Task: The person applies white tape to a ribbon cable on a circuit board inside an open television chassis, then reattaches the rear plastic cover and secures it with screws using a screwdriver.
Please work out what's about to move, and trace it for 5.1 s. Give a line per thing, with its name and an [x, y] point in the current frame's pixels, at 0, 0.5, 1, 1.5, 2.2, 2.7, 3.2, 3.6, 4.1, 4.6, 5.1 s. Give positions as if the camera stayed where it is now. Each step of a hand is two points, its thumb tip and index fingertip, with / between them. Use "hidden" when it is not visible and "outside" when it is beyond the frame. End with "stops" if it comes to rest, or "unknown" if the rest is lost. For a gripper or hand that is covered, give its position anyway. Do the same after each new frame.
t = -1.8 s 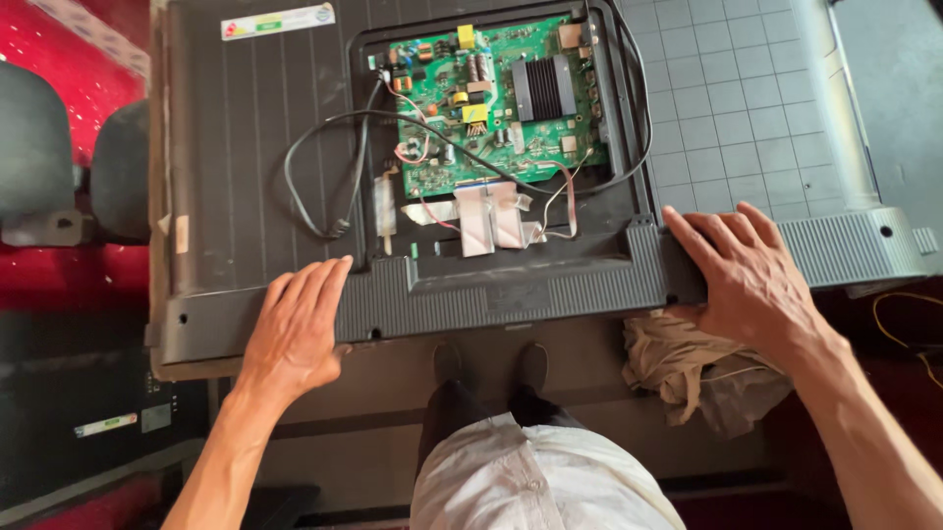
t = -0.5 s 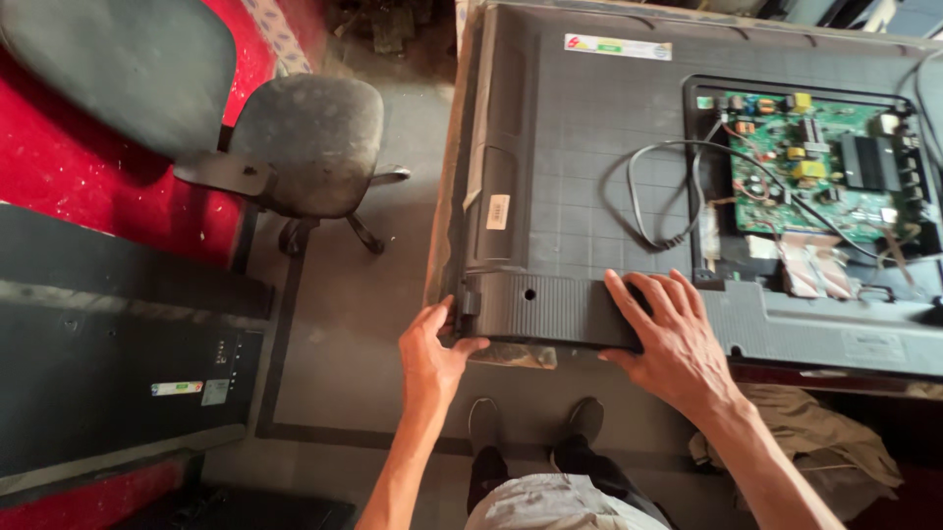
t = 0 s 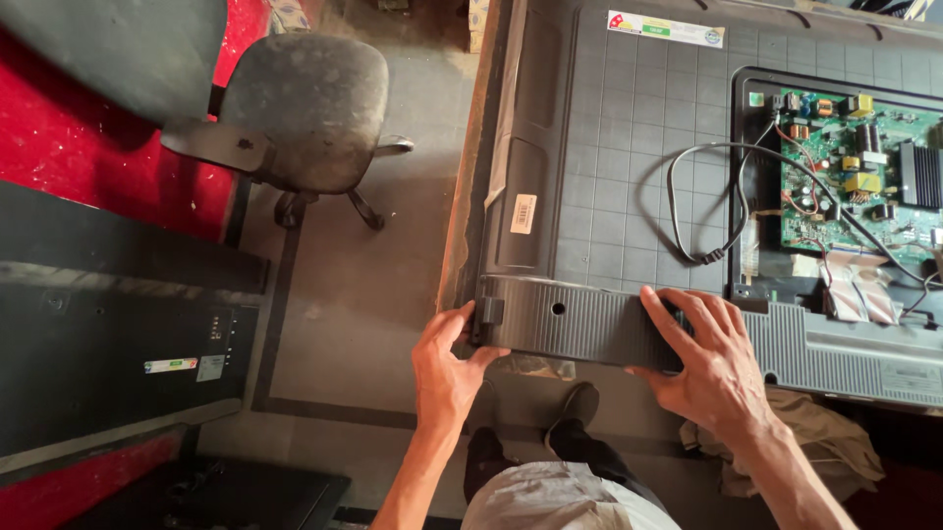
long ribbed black plastic cover: [899, 371] [895, 370] [885, 363] [894, 365] [913, 381] [893, 378] [904, 362] [879, 360] [886, 368] [894, 363] [890, 361]
left hand: [505, 347]/[472, 301] [502, 350]/[475, 306] [503, 348]/[477, 303] [501, 350]/[476, 308] [512, 366]/[497, 266] [516, 360]/[466, 256] [514, 349]/[463, 282] [498, 350]/[458, 281] [497, 346]/[470, 291] [499, 347]/[481, 296] [503, 346]/[479, 293]
right hand: [634, 374]/[645, 290] [638, 376]/[645, 293] [640, 373]/[647, 292] [640, 374]/[644, 289] [635, 386]/[675, 293] [627, 379]/[667, 283] [558, 366]/[585, 279] [556, 360]/[581, 276] [561, 363]/[582, 279] [566, 362]/[585, 275] [542, 351]/[584, 262]

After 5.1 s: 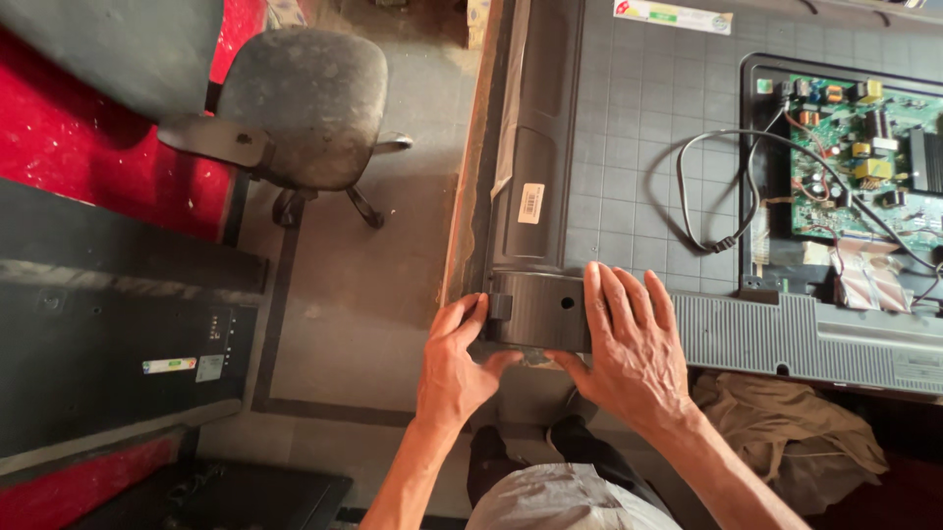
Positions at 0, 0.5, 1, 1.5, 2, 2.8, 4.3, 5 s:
long ribbed black plastic cover: [902, 362] [921, 385] stops
left hand: [510, 350]/[486, 297] [520, 346]/[480, 272] [677, 387]/[731, 314] [720, 408]/[758, 308] [839, 430]/[912, 347] outside [919, 411]/[925, 386] outside
right hand: [551, 354]/[594, 265] [603, 358]/[683, 277] [735, 369]/[844, 315] outside outside outside outside outside

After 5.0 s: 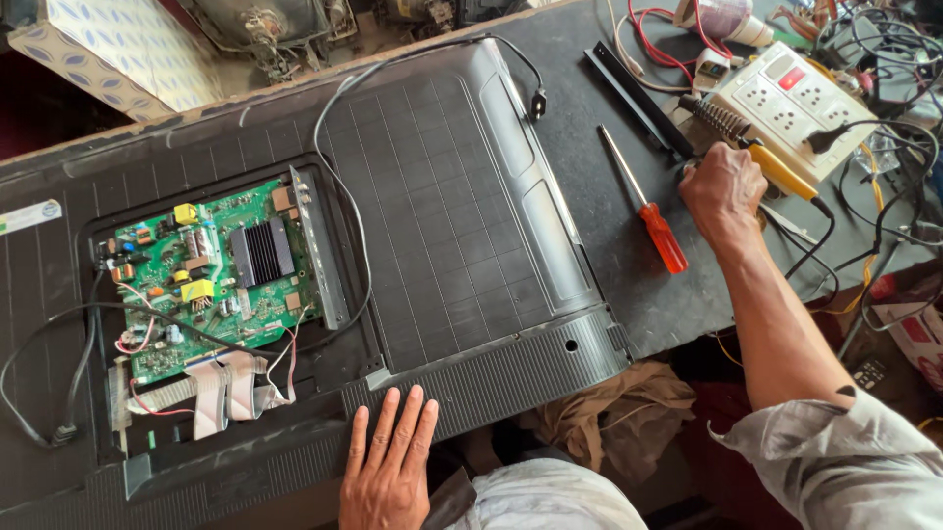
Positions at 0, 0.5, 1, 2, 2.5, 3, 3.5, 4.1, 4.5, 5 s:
orange-handled screwdriver: [645, 206] [645, 206] [645, 206] [636, 212] [644, 213] [614, 251] [607, 268] [605, 269] [620, 275] [631, 336]
small round dish of screws: [688, 171] [688, 173] [623, 195] [467, 279] stops
left hand: [417, 443]/[429, 401] [419, 442]/[429, 400] [431, 458]/[431, 402] [446, 299]/[440, 285] [443, 288]/[441, 281] [455, 265]/[464, 265] [455, 277]/[467, 269] [469, 261]/[470, 264] [455, 259]/[456, 256] [458, 299]/[460, 290]
right hand: [684, 170]/[711, 170] [681, 176]/[712, 165] [611, 211]/[635, 163] [643, 250]/[653, 229] [663, 243]/[673, 225] [659, 288]/[672, 276] [655, 292]/[676, 281] [656, 293]/[677, 282] [677, 311]/[699, 300] [742, 372]/[726, 350]

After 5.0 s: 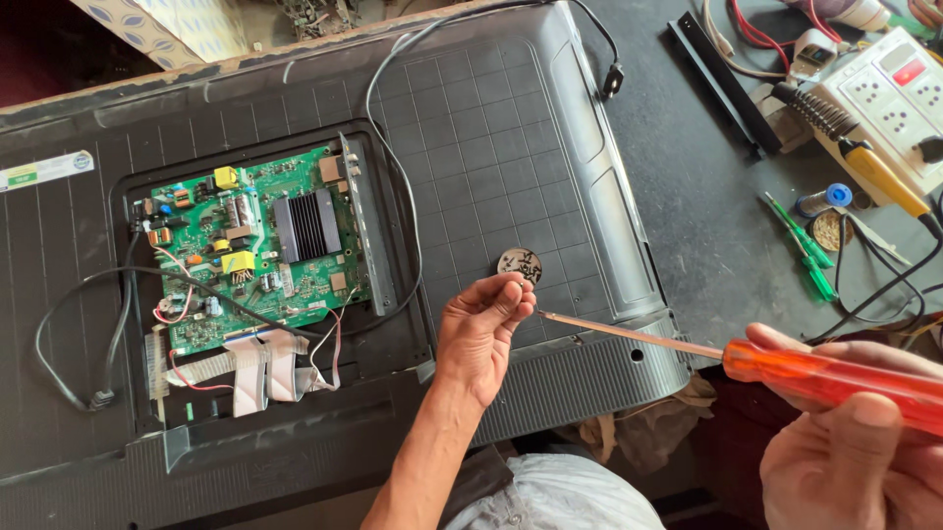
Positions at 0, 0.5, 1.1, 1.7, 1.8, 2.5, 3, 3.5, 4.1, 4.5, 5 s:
orange-handled screwdriver: [744, 361] [726, 366] [702, 382] [751, 383] [754, 381] [725, 354] [673, 335] [631, 334] [604, 330] [613, 333] [616, 332]
small black screw: [525, 289] [524, 303] [523, 321] [561, 328] [568, 327] [562, 325] [552, 314] [544, 310] hidden hidden hidden
left hand: [513, 288]/[515, 278] [510, 305]/[512, 297] [512, 318]/[514, 313] [572, 363]/[529, 284] [576, 377]/[532, 285] [571, 379]/[547, 283] [572, 379]/[555, 289] [572, 380]/[554, 288] [575, 383]/[552, 287] [578, 383]/[549, 281] [574, 379]/[565, 314]
right hand: [868, 412]/[837, 381] [851, 437]/[819, 389] [780, 420]/[811, 376] [836, 401]/[844, 392] [840, 396]/[844, 385] [791, 355]/[804, 346] [713, 328]/[739, 307] [659, 351]/[786, 294] [619, 340]/[669, 276] [617, 345]/[696, 281] [619, 346]/[696, 285]

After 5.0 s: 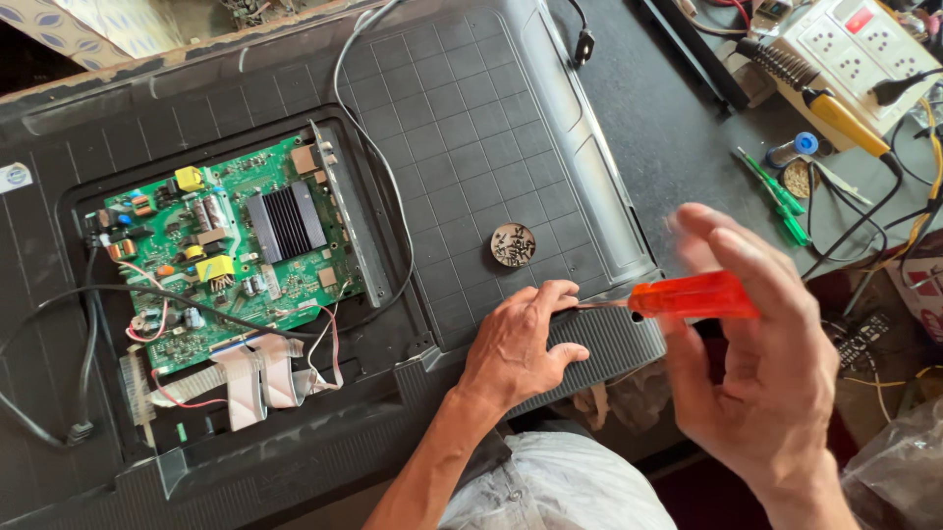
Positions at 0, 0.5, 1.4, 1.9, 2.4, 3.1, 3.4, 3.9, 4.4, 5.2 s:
orange-handled screwdriver: [648, 300] [656, 299] [653, 299] [643, 311] [648, 312] [649, 306] [647, 308] [653, 293] [702, 287] [651, 281]
small black screw: hidden hidden hidden hidden hidden hidden hidden [563, 286] [586, 264] [566, 266]
small black screw: hidden hidden hidden [557, 314] [556, 311] [555, 306] [554, 302] [551, 296] [549, 290] [539, 291]
left hand: [585, 353]/[570, 290] [492, 228]/[503, 223] [508, 246]/[506, 243] [562, 317]/[554, 316] [560, 315]/[554, 316] [555, 308]/[550, 304] [559, 307]/[552, 308] [549, 299]/[545, 300] [542, 291]/[536, 288] [539, 292]/[536, 293]
right hand: [651, 314]/[727, 245] [654, 305]/[734, 237] [648, 313]/[730, 238] [632, 324]/[715, 245] [643, 325]/[724, 251] [640, 315]/[723, 244] [645, 327]/[739, 255] [654, 310]/[760, 254] [704, 280]/[731, 264] [654, 297]/[763, 241]

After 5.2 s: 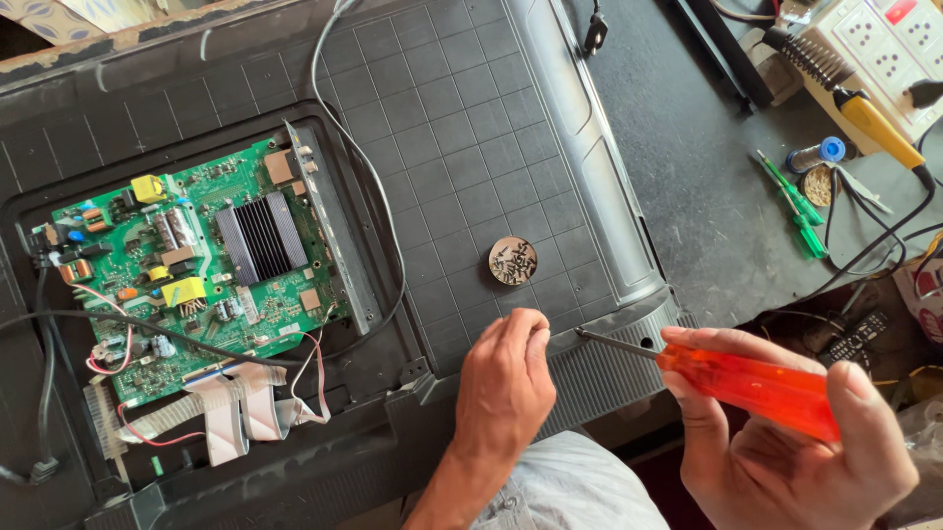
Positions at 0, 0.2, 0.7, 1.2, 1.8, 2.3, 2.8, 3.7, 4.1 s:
orange-handled screwdriver: [678, 361] [675, 360] [675, 366] [687, 381] [678, 380] [690, 389] [739, 368] [765, 360] [746, 364]
small black screw: [581, 331] [585, 336] [587, 342] hidden hidden hidden [582, 296] [627, 300] [617, 309]
left hand: [543, 330]/[540, 330] [536, 326]/[539, 320] [589, 439]/[550, 333] [596, 390]/[580, 303] [585, 361]/[588, 306] [591, 373]/[592, 314] [574, 342]/[578, 288] [510, 273]/[518, 262] [507, 277]/[525, 274]
right hand: [676, 367]/[824, 353] [658, 390]/[795, 349] [709, 400]/[809, 341] [737, 418]/[786, 388] [747, 417]/[790, 375] [818, 365]/[793, 319] [870, 440]/[895, 418] [894, 434]/[917, 407] [854, 414]/[884, 407]

